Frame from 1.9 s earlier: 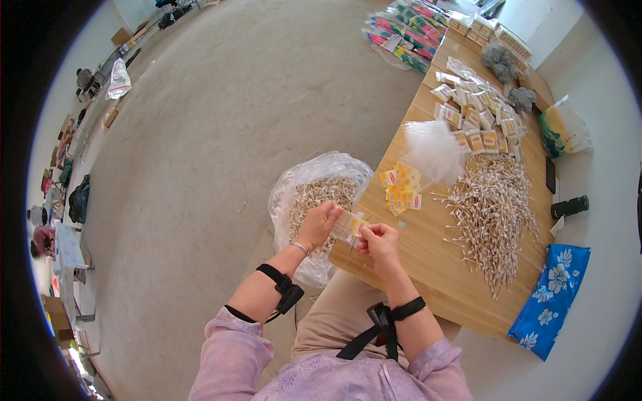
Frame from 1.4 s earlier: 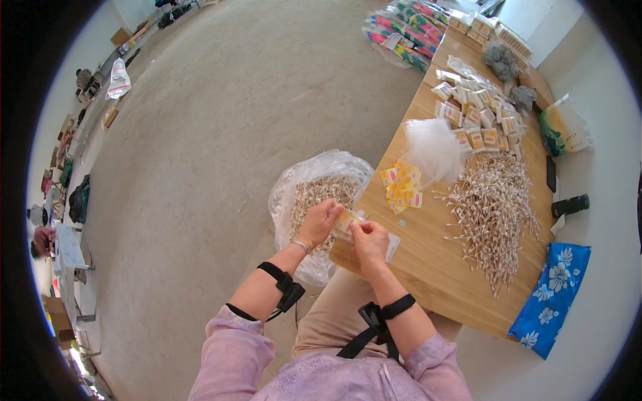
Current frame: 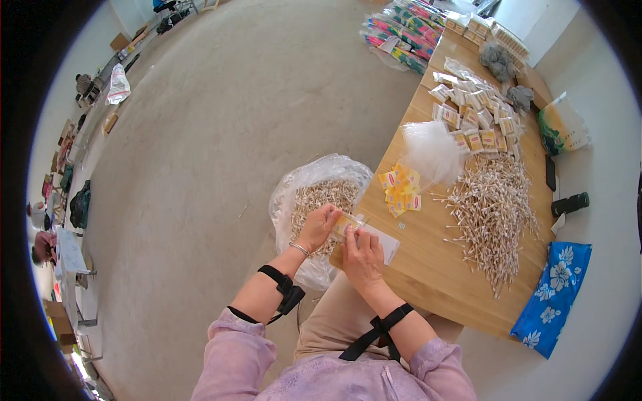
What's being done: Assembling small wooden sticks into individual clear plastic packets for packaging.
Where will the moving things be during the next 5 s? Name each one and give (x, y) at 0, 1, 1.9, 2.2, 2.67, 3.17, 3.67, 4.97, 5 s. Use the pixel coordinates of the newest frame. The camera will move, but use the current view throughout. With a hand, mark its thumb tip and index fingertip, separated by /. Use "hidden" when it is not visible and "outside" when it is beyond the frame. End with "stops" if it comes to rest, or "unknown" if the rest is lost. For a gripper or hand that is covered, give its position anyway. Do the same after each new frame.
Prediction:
small bunch of wooden cotton swabs: hidden hidden (446, 234) (434, 227) (434, 236) (431, 241) (439, 250) stops
left hand: (340, 211)/(337, 216) (339, 211)/(336, 217) (369, 231)/(375, 214) (424, 248)/(432, 226) (426, 246)/(430, 239) (428, 249)/(433, 231) (429, 255)/(436, 231) (427, 248)/(428, 244) (428, 249)/(428, 244)
right hand: (348, 245)/(353, 227) (333, 250)/(363, 223) (434, 250)/(442, 240) (441, 226)/(446, 212) (451, 212)/(452, 200) (439, 237)/(438, 231) (445, 261)/(447, 253) (454, 264)/(455, 262) (456, 264)/(457, 262)

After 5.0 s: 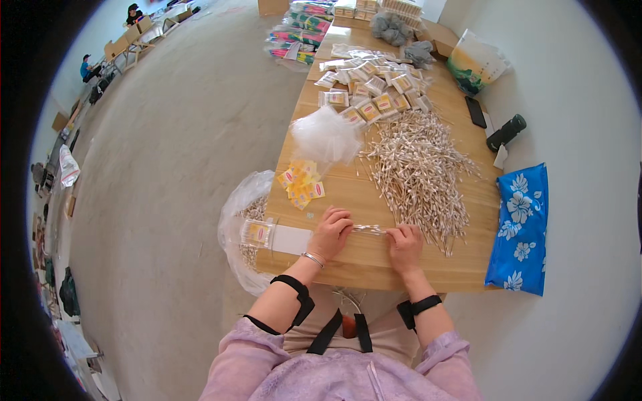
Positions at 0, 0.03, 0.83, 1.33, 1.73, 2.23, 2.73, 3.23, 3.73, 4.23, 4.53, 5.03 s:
small bunch of wooden cotton swabs: (368, 230) (369, 229) (363, 231) (366, 227) (364, 226) (368, 227) (362, 234) (344, 227) (344, 237) (345, 233) (344, 238) (343, 238)
left hand: (352, 229)/(351, 225) (353, 229)/(351, 225) (354, 236)/(353, 215) (354, 231)/(354, 224) (351, 227)/(353, 221) (354, 230)/(353, 227) (353, 237)/(354, 224) (328, 222)/(326, 201) (326, 219)/(328, 204) stops
right hand: (388, 236)/(389, 233) (390, 235)/(391, 233) (383, 231)/(385, 222) (378, 235)/(383, 226) (384, 240)/(386, 237) (398, 241)/(401, 239) (366, 230)/(364, 229) (355, 224)/(354, 213) (334, 270)/(347, 238) (346, 248)/(359, 220) (337, 260)/(347, 231) (349, 247)/(363, 219)

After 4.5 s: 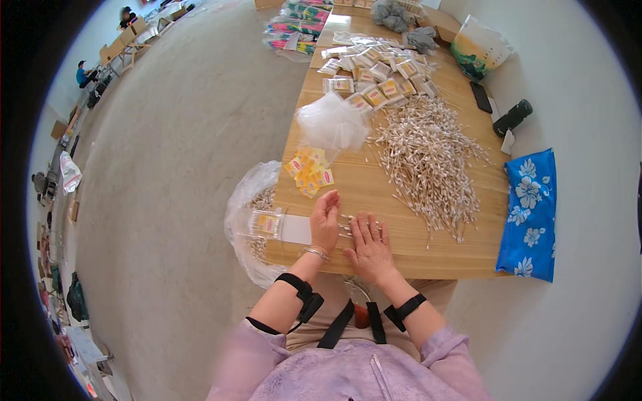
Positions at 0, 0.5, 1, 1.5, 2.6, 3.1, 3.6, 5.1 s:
left hand: (333, 205)/(335, 192) (331, 205)/(334, 192) (332, 213)/(336, 199) (335, 215)/(337, 201) (354, 243)/(354, 212) (355, 240)/(350, 209) (330, 212)/(331, 197) (330, 213)/(336, 201)
right hand: (347, 249)/(357, 219) (359, 235)/(372, 206) (349, 243)/(360, 211) (366, 225)/(379, 201) (383, 220)/(388, 202) (398, 203)/(397, 199) (376, 212)/(375, 210) (387, 210)/(385, 207)

